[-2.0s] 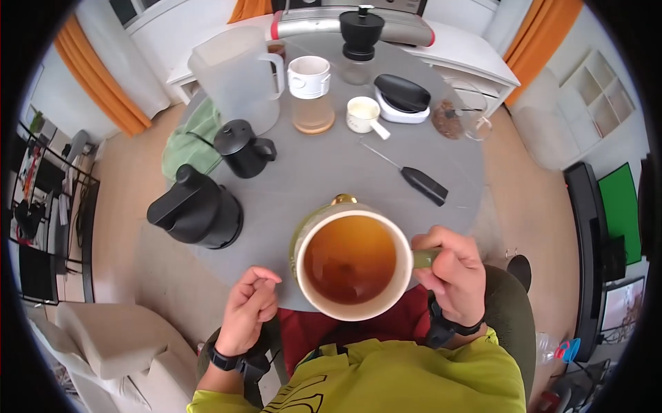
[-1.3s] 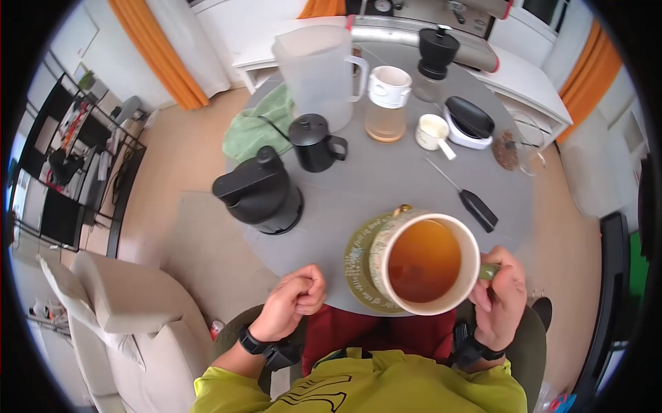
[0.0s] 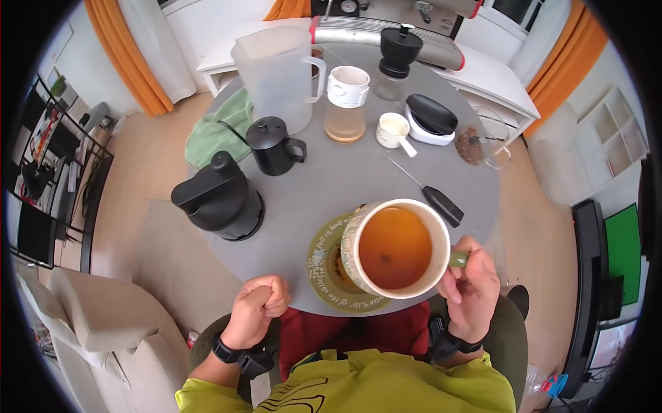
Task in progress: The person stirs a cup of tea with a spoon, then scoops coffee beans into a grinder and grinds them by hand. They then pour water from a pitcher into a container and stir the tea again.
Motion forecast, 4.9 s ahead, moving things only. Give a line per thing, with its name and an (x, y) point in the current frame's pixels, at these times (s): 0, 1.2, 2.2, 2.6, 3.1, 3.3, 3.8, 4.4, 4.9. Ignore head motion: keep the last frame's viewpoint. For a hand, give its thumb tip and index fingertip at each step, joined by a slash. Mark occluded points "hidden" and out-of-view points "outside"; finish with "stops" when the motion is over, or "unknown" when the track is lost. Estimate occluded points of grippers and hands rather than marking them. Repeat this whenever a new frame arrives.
floral teacup with green handle: (397, 249) (397, 248) (403, 230) (406, 235) (408, 241) (406, 241) (398, 238) (387, 248) (383, 242)
green saucer with white lettering: (354, 263) (354, 263) (354, 263) (354, 263) (354, 264) (354, 263) (351, 246) (348, 252) (348, 252)
gold teaspoon: hidden hidden hidden hidden (363, 214) (360, 215) (348, 216) (340, 221) (340, 221)
left hand: (277, 297)/(266, 305) (278, 295)/(268, 304) (285, 291)/(290, 289) (292, 254)/(299, 244) (312, 237)/(314, 246) (311, 243)/(307, 253) (310, 262)/(310, 258) (308, 272)/(309, 264) (302, 282)/(306, 265)
right hand: (483, 247)/(458, 275) (469, 250)/(449, 269) (479, 235)/(457, 258) unknown

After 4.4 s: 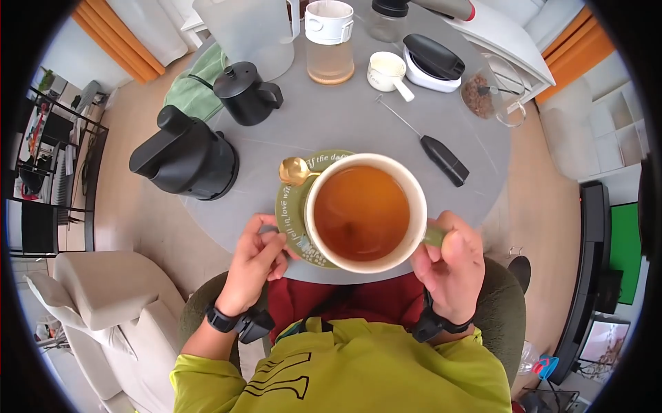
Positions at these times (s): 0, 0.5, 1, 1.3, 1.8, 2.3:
floral teacup with green handle: (365, 213) (343, 203) (364, 214) (351, 215) (324, 223) (325, 213)
left hand: (281, 235)/(283, 225) (275, 246)/(281, 226) (264, 242)/(271, 221) (264, 244)/(270, 221) (268, 247)/(273, 221) (269, 248)/(276, 222)
right hand: (452, 233)/(419, 247) (453, 219)/(431, 246) (453, 233)/(432, 255) (446, 227)/(431, 253) (401, 228)/(395, 256) (396, 221)/(389, 251)

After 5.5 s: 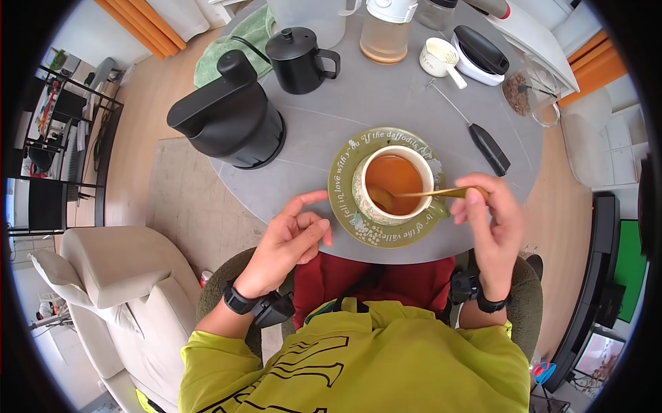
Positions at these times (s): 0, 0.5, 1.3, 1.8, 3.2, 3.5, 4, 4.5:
gold teaspoon: (424, 194) (426, 176) (423, 187) (437, 205) (433, 176) (427, 205) (433, 179) (418, 194)
right hand: (470, 192)/(464, 181) (451, 184)/(451, 172) (446, 201)/(447, 192) (463, 206)/(464, 199) (463, 196)/(464, 189) (460, 205)/(460, 198) (461, 196)/(463, 189) (447, 201)/(447, 193)

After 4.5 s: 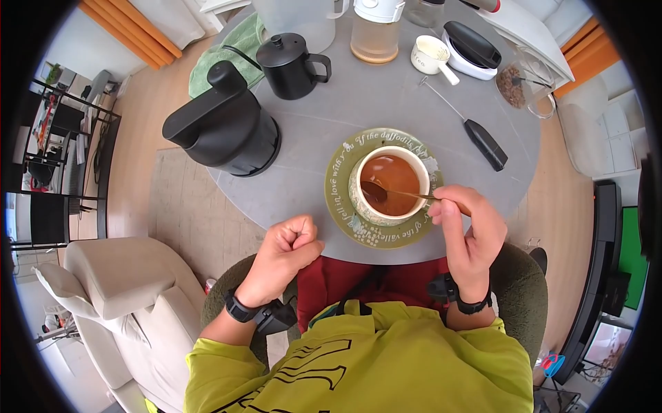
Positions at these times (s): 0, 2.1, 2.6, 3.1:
gold teaspoon: (412, 194) (431, 200) (424, 173) (415, 199)
right hand: (443, 200)/(442, 192) (466, 198)/(465, 193) (455, 187)/(456, 182) (448, 199)/(447, 193)

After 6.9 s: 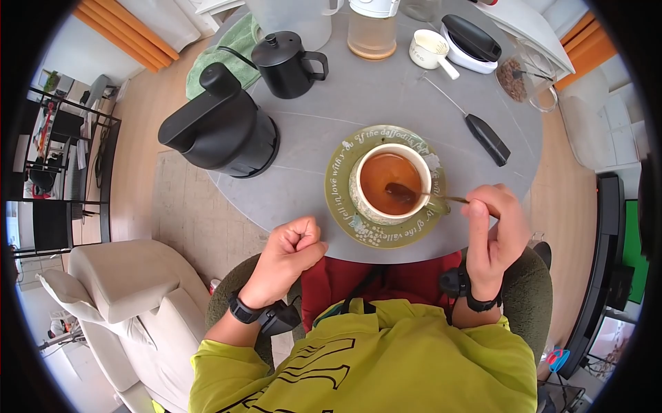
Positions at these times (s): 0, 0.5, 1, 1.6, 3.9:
gold teaspoon: (437, 196) (425, 174) (417, 199) (433, 200) (433, 202)
right hand: (469, 198)/(470, 193) (452, 189)/(454, 183) (451, 203)/(454, 198) (468, 200)/(470, 196) (466, 199)/(468, 197)

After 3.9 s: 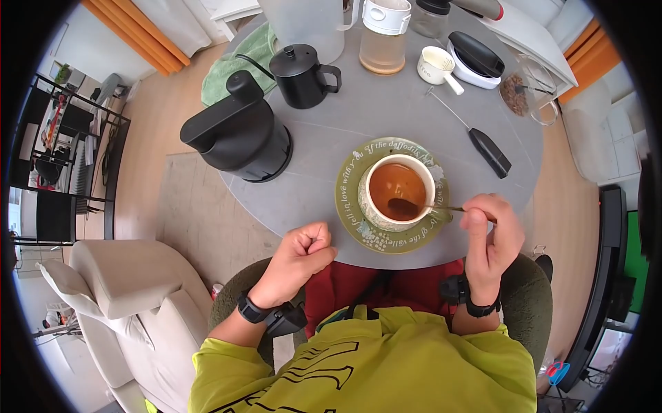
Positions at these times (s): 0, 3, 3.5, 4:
gold teaspoon: (437, 208) (439, 187) (444, 204) (442, 205)
right hand: (467, 205)/(469, 203) (473, 213)/(475, 205) (488, 220)/(487, 217) (493, 227)/(491, 221)

